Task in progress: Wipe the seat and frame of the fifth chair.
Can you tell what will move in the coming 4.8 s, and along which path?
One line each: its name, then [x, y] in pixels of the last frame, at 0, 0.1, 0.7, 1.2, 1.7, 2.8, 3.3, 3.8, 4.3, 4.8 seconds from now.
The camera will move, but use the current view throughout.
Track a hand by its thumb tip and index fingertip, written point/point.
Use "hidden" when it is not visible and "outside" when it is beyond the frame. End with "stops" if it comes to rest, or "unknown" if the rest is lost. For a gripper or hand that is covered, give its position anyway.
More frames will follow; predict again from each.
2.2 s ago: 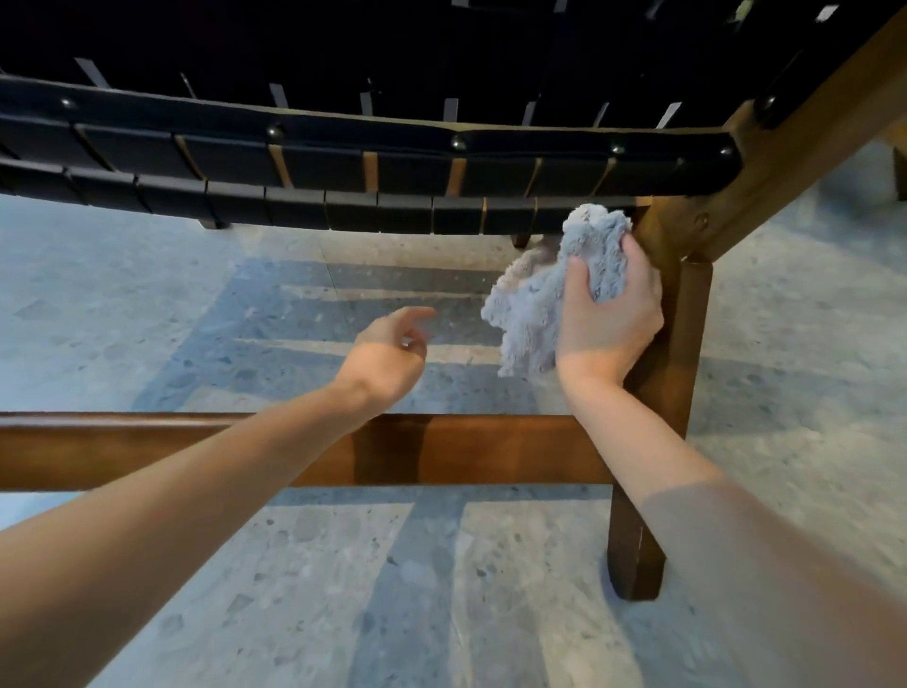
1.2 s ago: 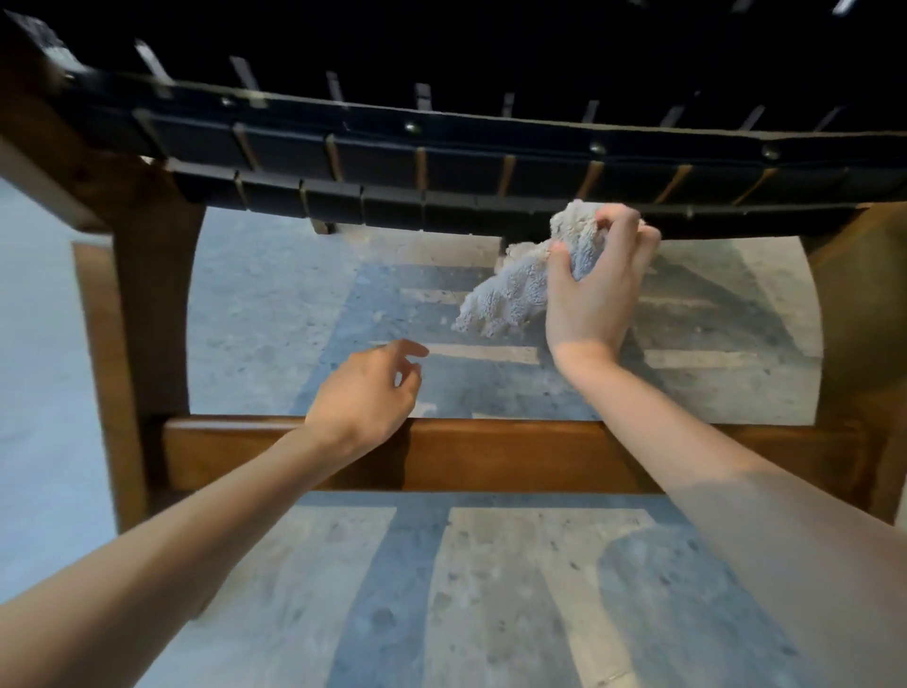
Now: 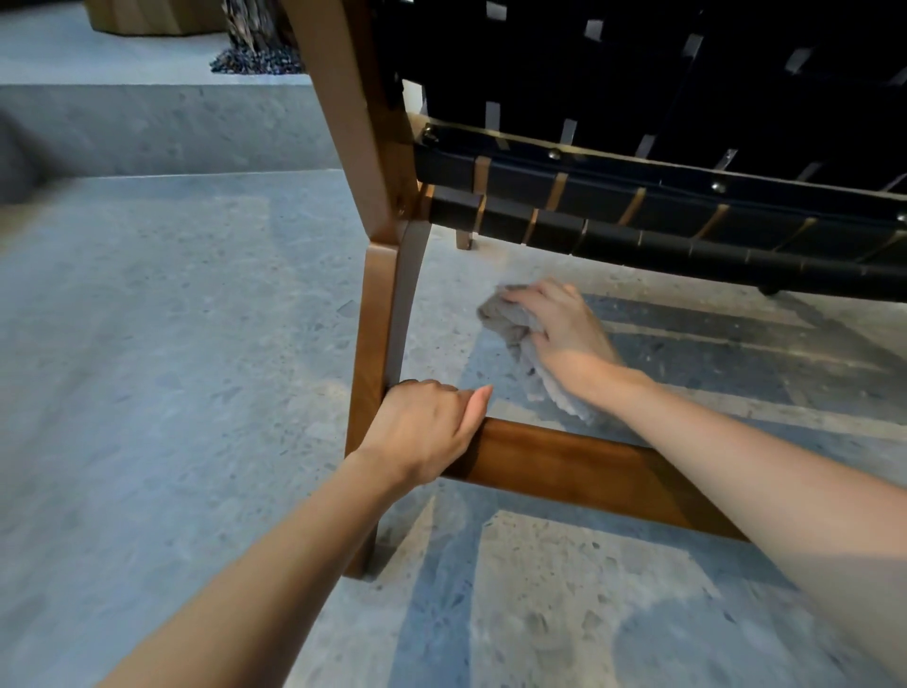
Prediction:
grey fluffy cloth: [526, 345] [540, 358] [426, 283] [456, 389] [456, 428] hidden hidden hidden hidden outside
left hand: [487, 385]/[462, 417] [491, 385]/[474, 407] [373, 381]/[359, 301] [372, 379]/[391, 333] [439, 435]/[430, 381] unknown
right hand: [538, 323]/[507, 288] [549, 344]/[518, 305] [435, 256]/[440, 199] [449, 351]/[437, 293] [445, 391]/[463, 361] unknown

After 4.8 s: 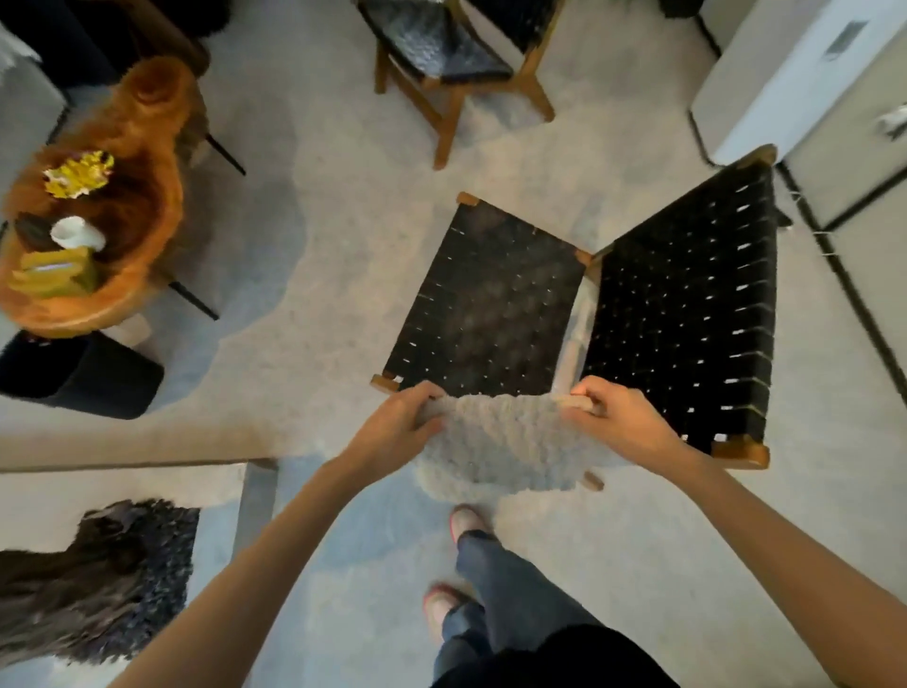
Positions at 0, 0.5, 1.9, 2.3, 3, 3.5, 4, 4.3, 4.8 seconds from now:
grey fluffy cloth: [506, 440] [522, 341] [578, 378] [602, 345] [573, 426] [598, 428] [567, 485] [597, 485] [669, 454]
left hand: [445, 412]/[446, 398] [506, 326]/[503, 326] [571, 370]/[573, 359] [607, 357]/[604, 335] [575, 443]/[584, 430] [599, 449]/[610, 438] [580, 492]/[586, 493] [610, 473]/[618, 471] [685, 431]/[687, 423]
right hand: [562, 408]/[568, 411] [552, 346]/[553, 352] [607, 436]/[642, 457] [603, 436]/[634, 452] [604, 447]/[630, 450] [615, 489]/[633, 481] [567, 493]/[602, 497] [624, 524]/[624, 516] [717, 493]/[730, 483]

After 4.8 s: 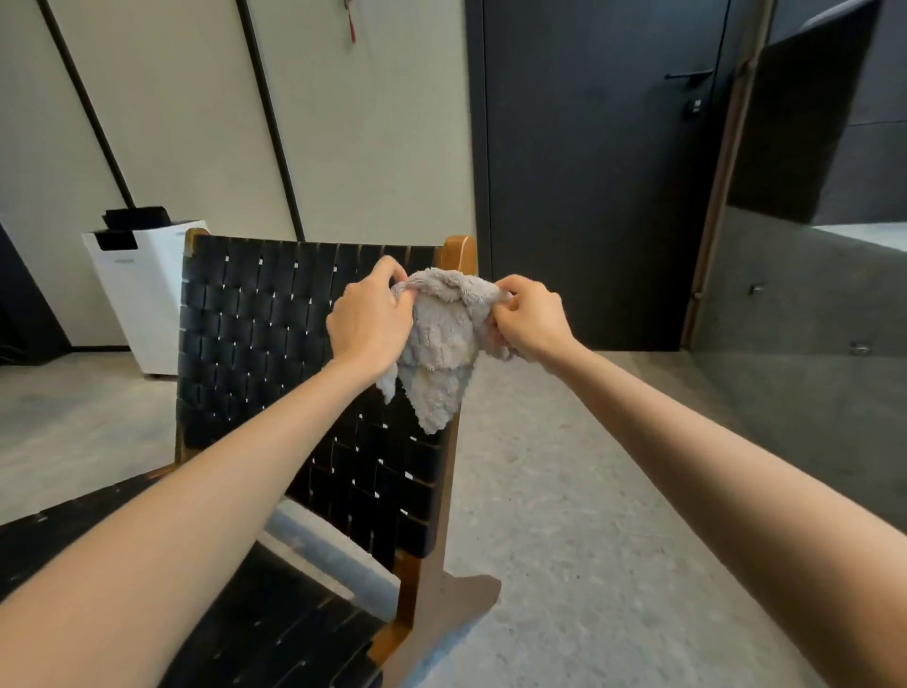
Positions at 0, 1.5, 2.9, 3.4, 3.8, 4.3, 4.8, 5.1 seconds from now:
grey fluffy cloth: [442, 336] [424, 552] [330, 650] [322, 642] [307, 662] [305, 675] [291, 682] outside
left hand: [412, 278]/[405, 278] [433, 559]/[422, 517] outside outside outside outside outside outside
right hand: [498, 299]/[489, 292] [442, 543]/[440, 526] outside/[340, 626] [368, 650]/[347, 602] [355, 678]/[333, 643] outside/[322, 645] outside/[333, 668] outside

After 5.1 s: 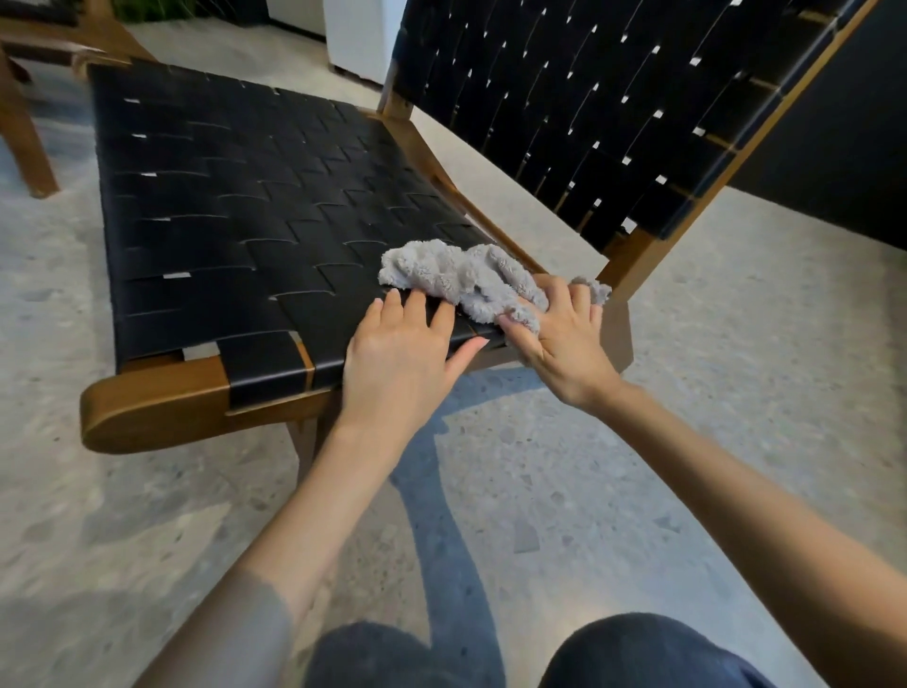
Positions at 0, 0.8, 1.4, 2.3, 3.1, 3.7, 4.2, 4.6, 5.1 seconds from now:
grey fluffy cloth: [475, 279] [524, 361] [442, 489] [284, 528] [265, 508] [253, 421] [363, 379] [477, 345] [481, 330]
left hand: [479, 334]/[431, 315] [491, 423]/[475, 348] [404, 498]/[399, 461] [260, 524]/[192, 447] [89, 517]/[97, 521] [259, 422]/[178, 331] [406, 380]/[382, 302] [534, 350]/[546, 282] [521, 347]/[541, 292]
right hand: [501, 316]/[503, 295] [545, 402]/[537, 401] [499, 420]/[488, 423] [289, 425]/[272, 446] [346, 369]/[331, 386] [269, 426]/[263, 321] [407, 377]/[419, 298] [543, 341]/[555, 289] [543, 336]/[558, 285]

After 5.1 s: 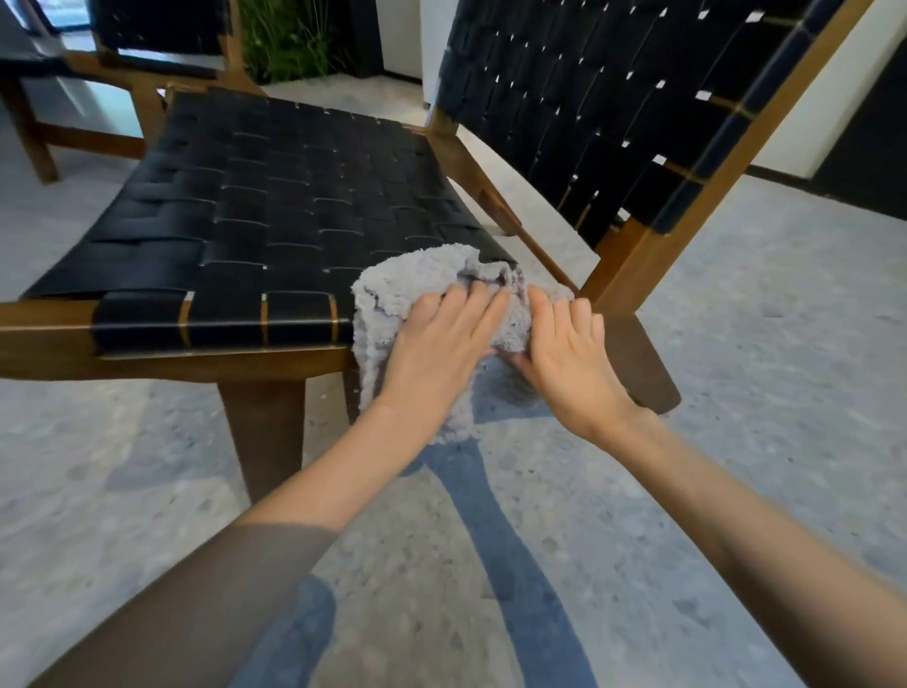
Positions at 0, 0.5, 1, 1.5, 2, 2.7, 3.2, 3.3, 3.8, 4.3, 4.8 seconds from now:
grey fluffy cloth: [432, 323] [204, 351] [253, 478] [257, 429] [271, 398] [287, 517] [312, 483] [357, 465] [573, 342] [619, 342] [661, 392]
left hand: [478, 348]/[500, 285] [174, 378]/[169, 302] [174, 473]/[182, 450] [192, 388]/[164, 384] [247, 394]/[222, 356] [274, 517]/[250, 480] [309, 474]/[276, 477] [357, 452]/[330, 457] [557, 330]/[504, 349] [616, 347]/[577, 346] [665, 393]/[643, 390]
right hand: [506, 337]/[534, 282] [307, 355]/[273, 287] [314, 455]/[312, 423] [323, 396]/[342, 375] [291, 405]/[281, 385] [295, 522]/[289, 489] [341, 473]/[347, 450] [393, 459]/[398, 440] [618, 342]/[634, 328] [652, 337]/[644, 322] [679, 385]/[665, 383]

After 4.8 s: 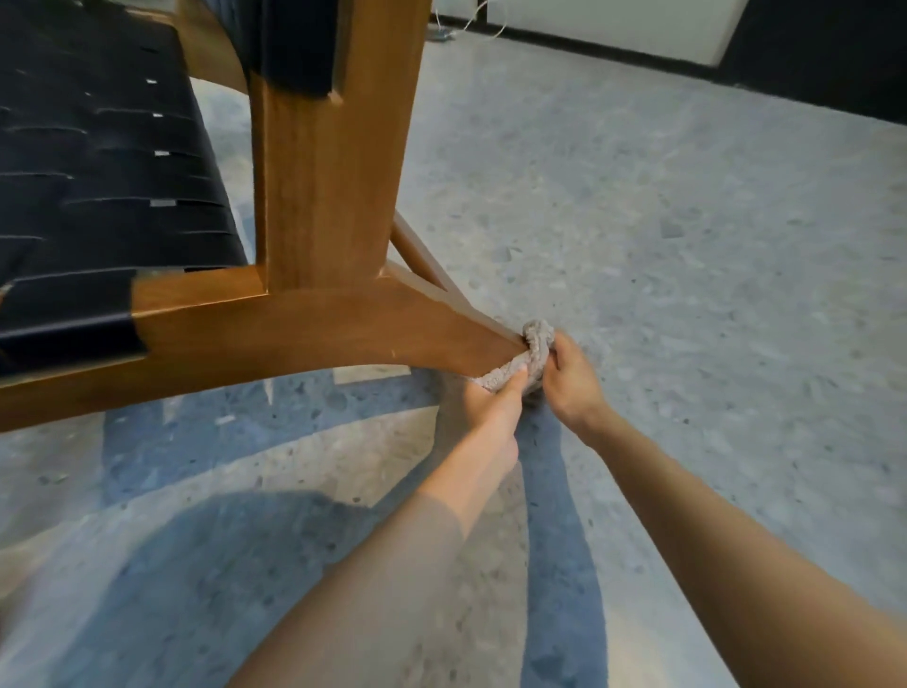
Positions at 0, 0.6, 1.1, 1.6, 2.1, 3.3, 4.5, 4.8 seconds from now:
grey fluffy cloth: [522, 362] [397, 341] [209, 182] [291, 217] [245, 368] outside hidden hidden
left hand: [523, 365]/[500, 362] [383, 351]/[379, 354] [166, 167]/[92, 131] [287, 251]/[244, 172] [224, 418]/[165, 272] unknown
right hand: [542, 350]/[528, 349] [431, 320]/[428, 300] [414, 194]/[407, 188] [354, 233]/[353, 209] [317, 418]/[287, 368] outside unknown

